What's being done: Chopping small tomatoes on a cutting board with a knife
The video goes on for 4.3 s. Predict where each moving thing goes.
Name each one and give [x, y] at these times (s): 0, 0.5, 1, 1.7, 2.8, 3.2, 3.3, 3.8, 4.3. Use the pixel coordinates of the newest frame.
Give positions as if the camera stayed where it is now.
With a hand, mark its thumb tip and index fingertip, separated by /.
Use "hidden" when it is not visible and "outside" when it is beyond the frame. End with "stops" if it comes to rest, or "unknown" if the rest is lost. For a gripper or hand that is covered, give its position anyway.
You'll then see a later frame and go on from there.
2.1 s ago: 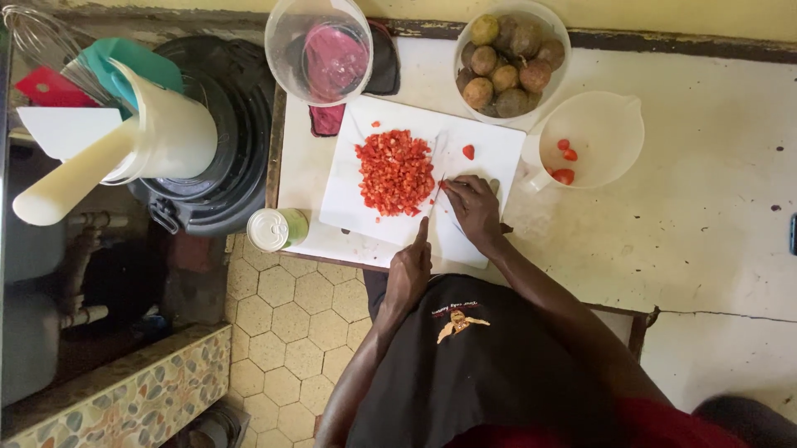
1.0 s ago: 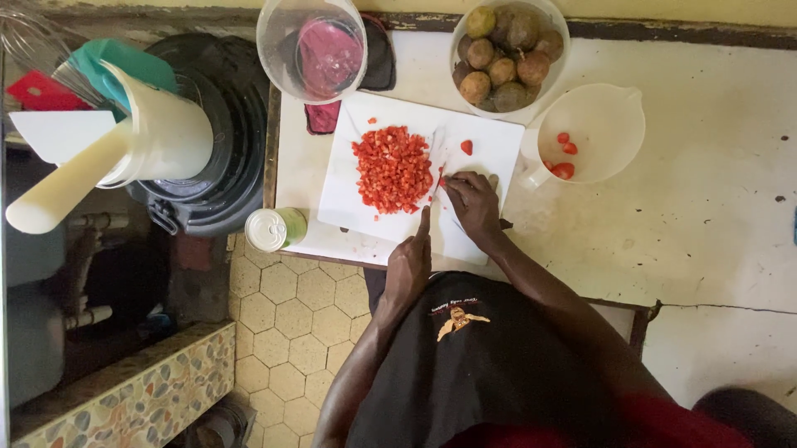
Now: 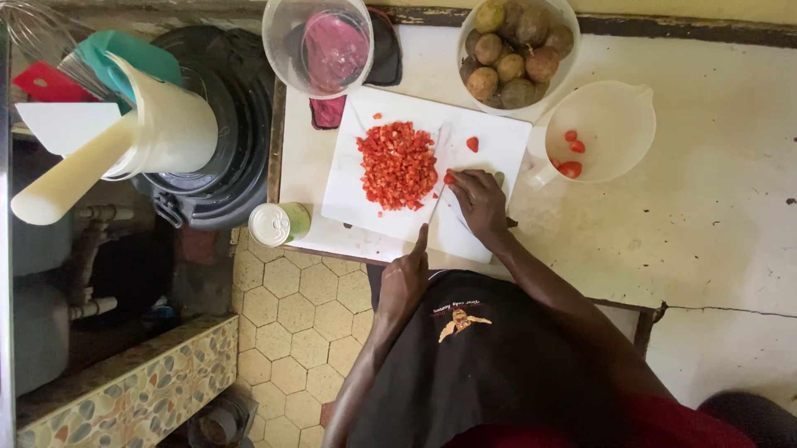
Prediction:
kitchen knife with black handle: [428, 219] [438, 200] [429, 222] [441, 199] [433, 213] [438, 208] [438, 209] [419, 196] [439, 204]
small red tomato half: [472, 144] [472, 144] [472, 144] [472, 144] [472, 144] [472, 144] [472, 144] [469, 161] [464, 174]
left hand: [423, 258]/[425, 226] [434, 237]/[438, 204] [421, 260]/[425, 230] [435, 235]/[439, 204] [427, 253]/[430, 219] [431, 247]/[435, 214] [430, 247]/[435, 215] [422, 230]/[420, 210] [433, 242]/[436, 210]
right hand: [448, 184]/[448, 173] [449, 183]/[450, 176] [449, 181]/[450, 176] [451, 182]/[451, 180] [459, 182]/[455, 177] [457, 184]/[453, 181] [471, 177]/[462, 171] [469, 164]/[464, 153] [461, 177]/[463, 167]

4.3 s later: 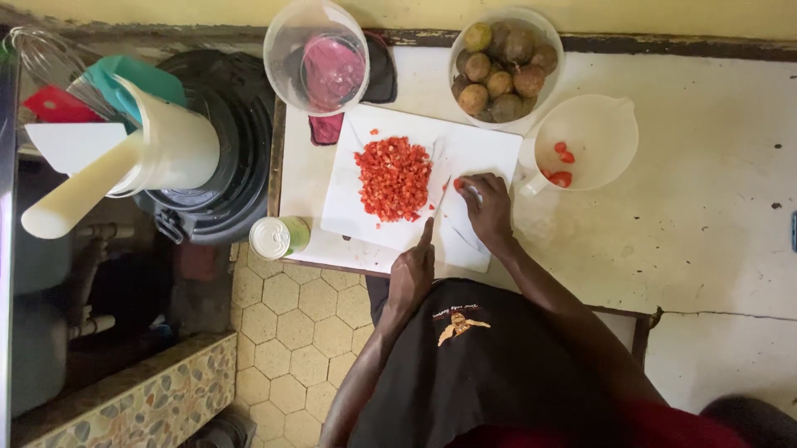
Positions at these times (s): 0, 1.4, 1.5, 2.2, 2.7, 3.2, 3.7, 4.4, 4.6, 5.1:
kitchen knife with black handle: [435, 213] [437, 218] [438, 217] [441, 217] [438, 223] [443, 214] [428, 235] [424, 218] stops
small red tomato half: [458, 184] [455, 189] [455, 188] [455, 190] [455, 190] [456, 189] [454, 191] [442, 194] stops
left hand: [430, 250]/[432, 219] [430, 255]/[434, 223] [431, 253]/[436, 223] [432, 254]/[438, 224] [429, 260]/[434, 228] [436, 249]/[442, 219] [417, 271]/[423, 243] [421, 256]/[423, 225] stops
right hand: [455, 187]/[457, 177] [458, 187]/[458, 184] [459, 188]/[459, 185] [457, 188]/[459, 185] [460, 188]/[461, 186] [459, 189]/[461, 187] [458, 191]/[449, 179] [439, 201]/[445, 191] [438, 198]/[443, 190] [445, 197]/[439, 189]

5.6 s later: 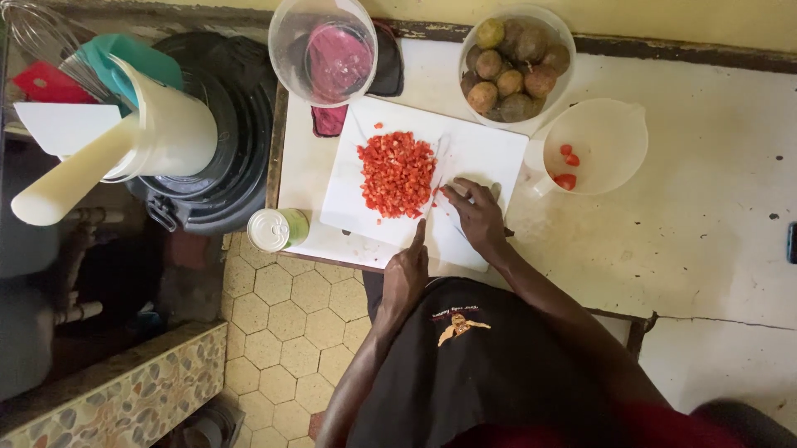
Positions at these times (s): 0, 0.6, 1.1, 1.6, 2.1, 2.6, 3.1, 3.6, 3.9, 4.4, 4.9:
kitchen knife with black handle: [427, 215] [431, 215] [424, 231] [433, 211] [428, 230] [435, 214] [426, 232] [438, 213] [435, 221] [436, 221] [408, 212]
left hand: [422, 252]/[425, 222] [427, 252]/[429, 220] [417, 268]/[421, 238] [427, 247]/[431, 218] [419, 269]/[422, 238] [430, 251]/[432, 220] [420, 271]/[423, 240] [433, 250]/[436, 219] [430, 258]/[433, 229] [425, 257]/[432, 227] [409, 252]/[407, 222]
right hand: [453, 198]/[444, 188] [444, 197]/[439, 194] [443, 196]/[442, 187] [444, 197]/[442, 196] [445, 198]/[448, 185] [448, 196]/[445, 194] [445, 196]/[450, 192] [451, 195]/[449, 194] [452, 194]/[449, 195] [469, 183]/[463, 183] [460, 187]/[458, 184]

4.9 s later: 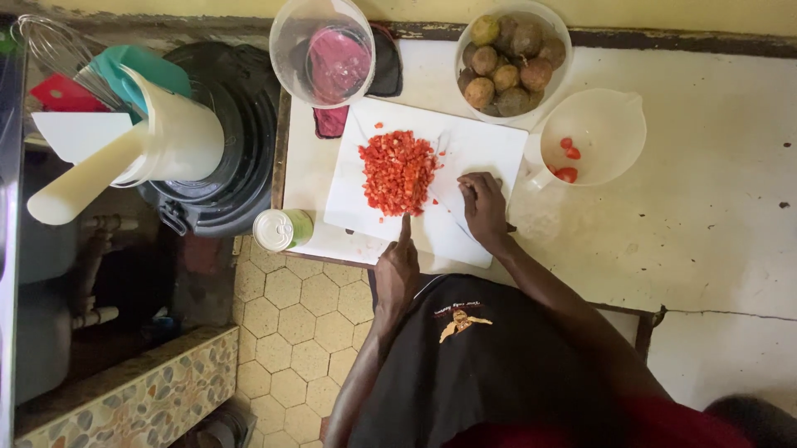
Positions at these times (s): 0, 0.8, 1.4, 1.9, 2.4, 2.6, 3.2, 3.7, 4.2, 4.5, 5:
kitchen knife with black handle: [408, 209] [394, 225] [445, 226] [466, 223] [464, 215] [457, 212] [430, 217] [432, 220] [427, 225] [394, 206] [414, 217]
small red tomato: [567, 174] [567, 174] [567, 174] [567, 174] [567, 174] [566, 171] [564, 162] [562, 155] [493, 203] [459, 197] [448, 184]
left hand: [411, 248]/[408, 219] [390, 258]/[390, 232] [433, 261]/[439, 233] [453, 251]/[458, 221] [451, 246]/[455, 215] [445, 245]/[449, 214] [423, 253]/[421, 220] [425, 253]/[428, 220] [421, 252]/[418, 243] [387, 240]/[392, 213] [403, 248]/[409, 222]
right hand: [460, 183]/[458, 180] [443, 204]/[442, 177] [612, 140]/[621, 132] [622, 165]/[651, 156] [584, 144]/[583, 132] [542, 179]/[563, 164] [560, 180]/[564, 161] [565, 167]/[564, 151] [486, 211]/[496, 190] [457, 201]/[466, 187] [449, 188]/[453, 179]

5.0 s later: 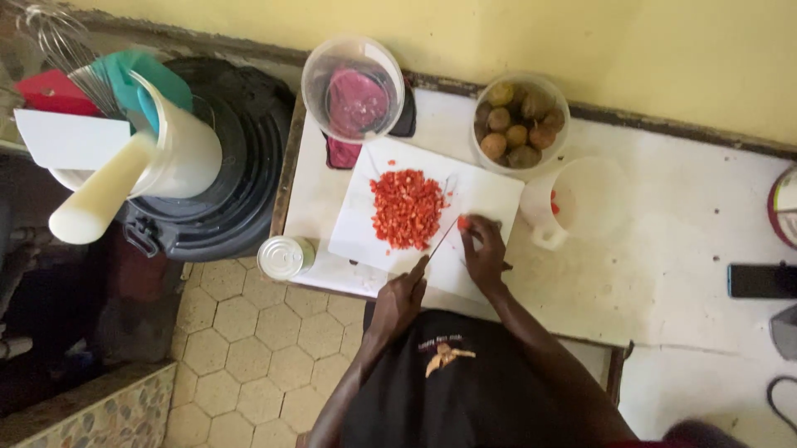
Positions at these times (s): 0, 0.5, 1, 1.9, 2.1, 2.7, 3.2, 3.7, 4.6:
kitchen knife with black handle: [432, 253] [444, 267] [444, 255] [449, 251] [450, 245] [442, 260] [430, 265] stops
left hand: [421, 283]/[426, 257] [443, 297]/[440, 270] [441, 289]/[441, 259] [443, 285]/[446, 256] [445, 279]/[447, 250] [434, 292]/[437, 266] [424, 300]/[427, 271] stops
right hand: [464, 228]/[468, 219] [462, 229]/[469, 217] [468, 228]/[470, 220] [471, 227]/[475, 221] [472, 226]/[475, 219] [471, 226]/[471, 218] [473, 203]/[479, 214] [468, 214]/[470, 208] [469, 229]/[471, 222]

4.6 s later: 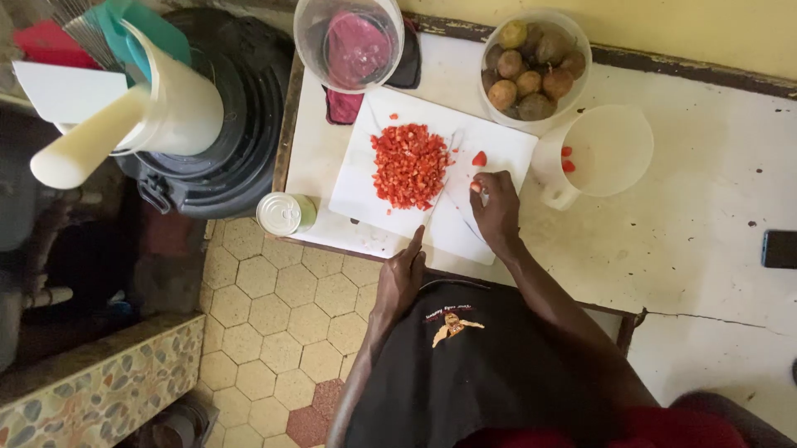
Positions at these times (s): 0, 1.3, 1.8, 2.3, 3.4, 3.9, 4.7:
kitchen knife with black handle: [427, 221] [449, 213] [452, 216] [442, 239] [446, 214] stops
left hand: [420, 257]/[423, 227] [438, 237]/[441, 217] [450, 247]/[446, 215] [432, 275]/[427, 239] [435, 251]/[435, 225] [436, 247]/[438, 221] [435, 244]/[442, 224]

